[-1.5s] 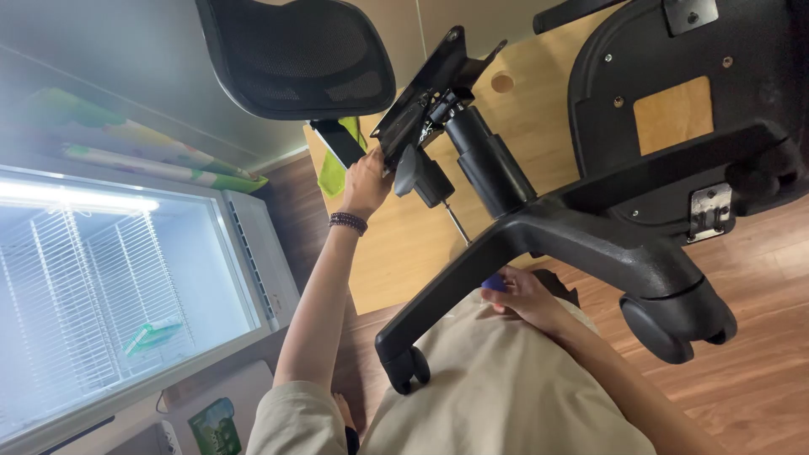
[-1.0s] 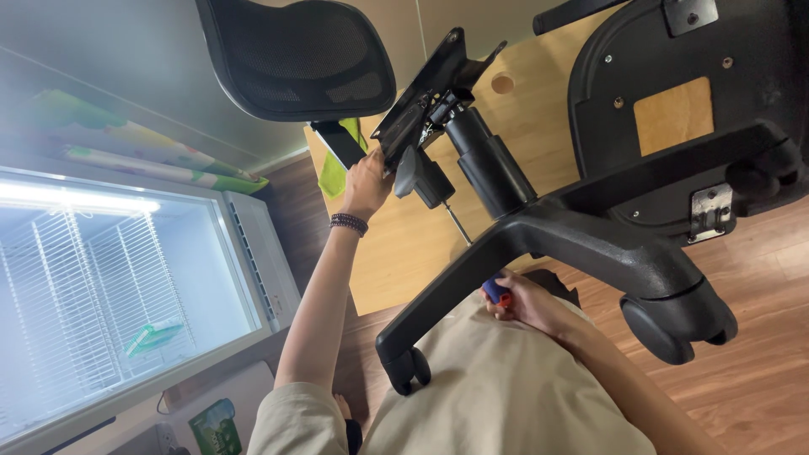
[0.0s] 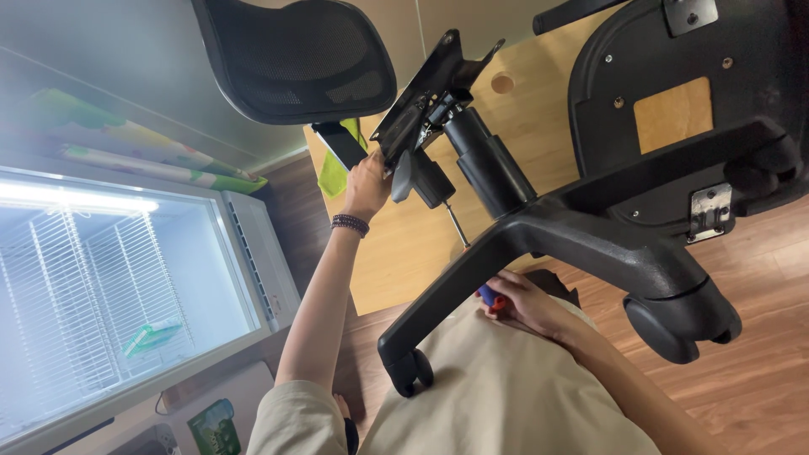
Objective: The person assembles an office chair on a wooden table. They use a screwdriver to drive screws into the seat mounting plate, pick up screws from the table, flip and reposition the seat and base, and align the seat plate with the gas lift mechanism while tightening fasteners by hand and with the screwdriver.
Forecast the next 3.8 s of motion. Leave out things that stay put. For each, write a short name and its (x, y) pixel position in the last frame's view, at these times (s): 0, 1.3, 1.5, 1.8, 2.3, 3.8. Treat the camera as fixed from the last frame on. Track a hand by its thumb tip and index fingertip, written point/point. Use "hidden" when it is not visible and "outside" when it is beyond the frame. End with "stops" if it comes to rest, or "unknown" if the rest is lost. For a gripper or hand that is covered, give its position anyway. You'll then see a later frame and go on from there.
orange and blue screwdriver: (484, 286) (471, 254) (472, 255) (475, 254) (474, 256) (531, 24)
right hand: (492, 280)/(486, 287) (485, 265)/(475, 289) (479, 279)/(470, 277) (478, 275)/(472, 277) (488, 283)/(476, 273) (520, 76)/(538, 34)

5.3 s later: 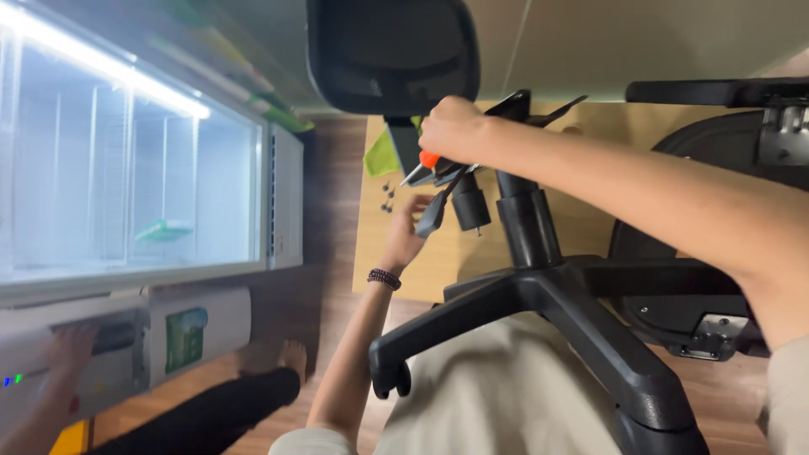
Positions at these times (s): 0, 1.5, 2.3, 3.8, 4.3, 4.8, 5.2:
left hand: (439, 215)/(432, 199) (480, 255)/(486, 247) (476, 238)/(482, 241) (470, 238)/(473, 237) (469, 240)/(481, 238) stops

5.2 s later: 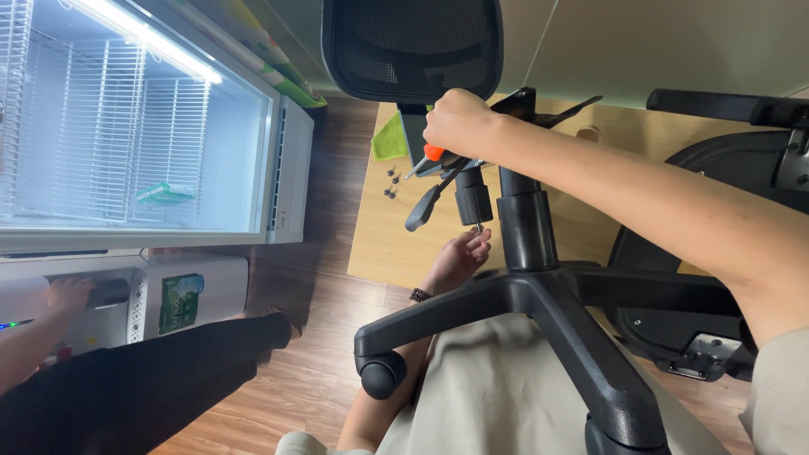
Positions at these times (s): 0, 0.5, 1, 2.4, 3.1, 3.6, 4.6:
orange and blue screwdriver: (434, 152) (435, 154) (442, 160) (443, 171) (435, 165) (429, 163) (426, 165)
black office chair frame with mesh backrest and wheeled base: (514, 167) (517, 168) (522, 168) (526, 192) (518, 191) (512, 187) (508, 192)
left hand: (473, 231)/(482, 234) (471, 239)/(482, 238) (381, 159)/(382, 160) (385, 137)/(378, 137) (390, 173)/(343, 147) (394, 179)/(350, 157) (391, 196)/(361, 175)
right hand: (458, 138)/(457, 136) (461, 139)/(461, 138) (471, 144)/(471, 146) (468, 158)/(471, 161) (458, 152)/(460, 153) (448, 148)/(451, 150) (448, 150)/(449, 152)

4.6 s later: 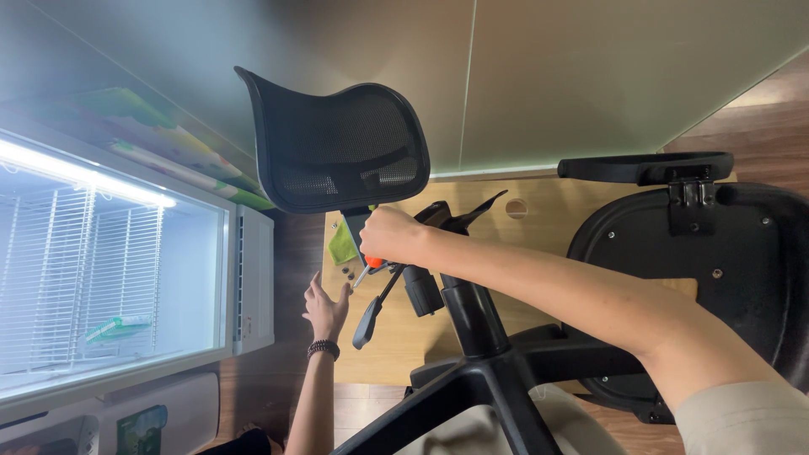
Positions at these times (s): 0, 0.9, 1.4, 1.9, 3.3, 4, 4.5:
orange and blue screwdriver: (374, 260) (373, 259) (372, 257) (372, 256) (369, 252) (342, 265) (559, 242)
black office chair frame with mesh backrest and wheeled base: (455, 273) (453, 274) (453, 267) (452, 266) (450, 261) (441, 263) (437, 252)
left hand: (349, 287)/(316, 271) (364, 296)/(355, 285) (388, 289)/(374, 261) (389, 274)/(373, 255) (467, 417)/(438, 369) (458, 397)/(439, 367) (456, 409)/(437, 365)
right hand: (393, 243)/(393, 245) (392, 243)/(392, 245) (389, 239)/(391, 241) (389, 239)/(390, 238) (381, 231)/(382, 233) (363, 243)/(364, 244) (544, 250)/(547, 248)

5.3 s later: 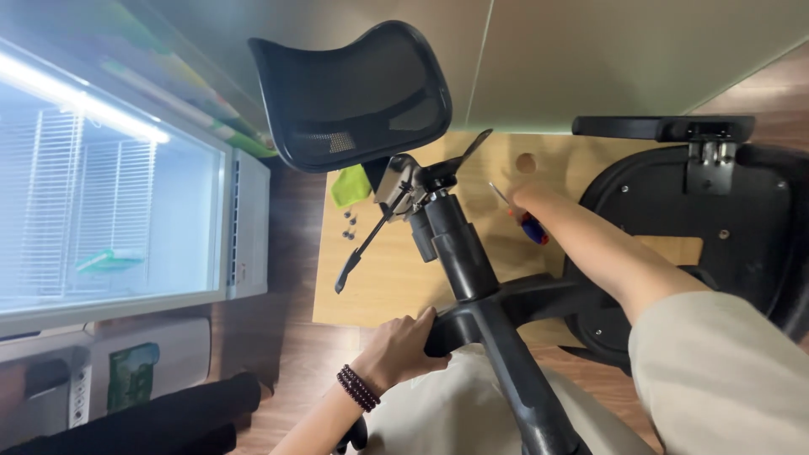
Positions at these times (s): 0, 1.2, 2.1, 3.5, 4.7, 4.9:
black office chair frame with mesh backrest and wheeled base: (437, 202) (433, 198) (457, 198) (483, 228) (539, 348) (570, 403)
left hand: (446, 357)/(424, 326) (448, 358)/(420, 321) (472, 368)/(438, 314) (310, 128)/(300, 144) (349, 114)/(368, 136) (378, 172)/(389, 180)
right hand: (507, 215)/(511, 204) (469, 112)/(475, 108) (462, 184)/(477, 185) (479, 202)/(501, 192) (550, 293)/(590, 303) (580, 336)/(614, 336)

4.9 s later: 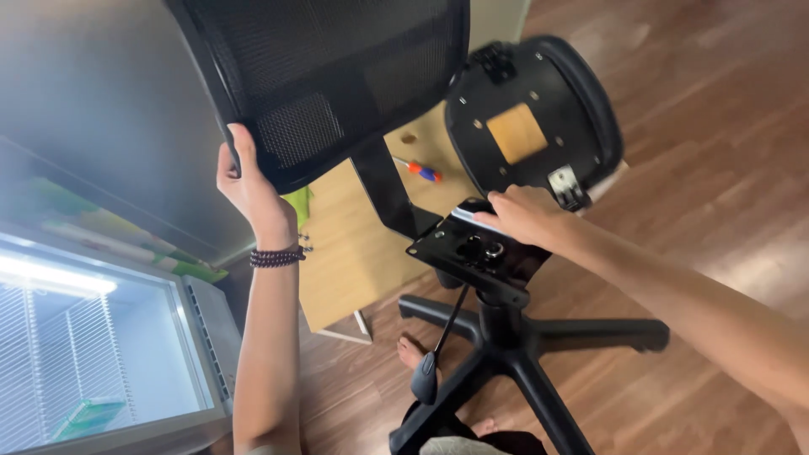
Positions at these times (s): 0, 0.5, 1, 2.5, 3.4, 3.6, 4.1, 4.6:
black office chair frame with mesh backrest and wheeled base: (483, 255) (689, 323) outside outside outside outside outside outside
left hand: (239, 130)/(256, 143) (500, 223)/(495, 206) (677, 229)/(705, 252) outside outside outside outside (648, 242)/(651, 236)
right hand: (477, 219)/(503, 210) (654, 302)/(680, 309) outside outside outside outside outside (780, 272)/(768, 273)

